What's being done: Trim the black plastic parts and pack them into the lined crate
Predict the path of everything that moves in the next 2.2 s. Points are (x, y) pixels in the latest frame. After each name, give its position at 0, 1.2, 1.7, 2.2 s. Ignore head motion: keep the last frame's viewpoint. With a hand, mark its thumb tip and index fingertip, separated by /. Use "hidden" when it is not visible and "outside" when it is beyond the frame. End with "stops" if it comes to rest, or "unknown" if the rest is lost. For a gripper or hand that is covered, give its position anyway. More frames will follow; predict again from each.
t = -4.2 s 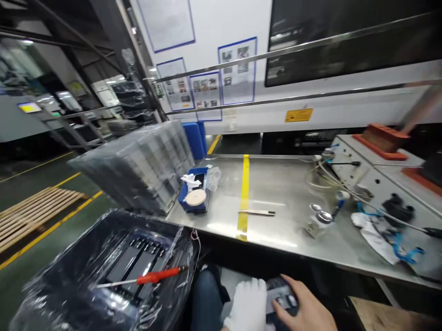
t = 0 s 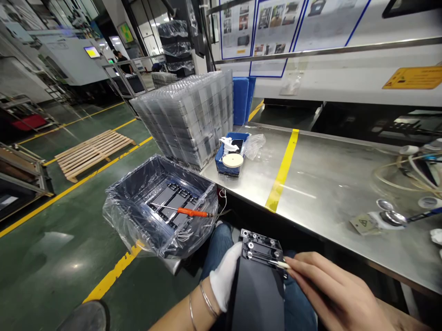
black plastic part: hidden hidden (242, 261) (255, 259)
trimming knife with pale handle: (278, 264) (269, 246) (279, 232) (280, 239)
right hand: (298, 275)/(287, 267) (285, 261)/(274, 248) (288, 248)/(280, 235) (298, 254)/(284, 240)

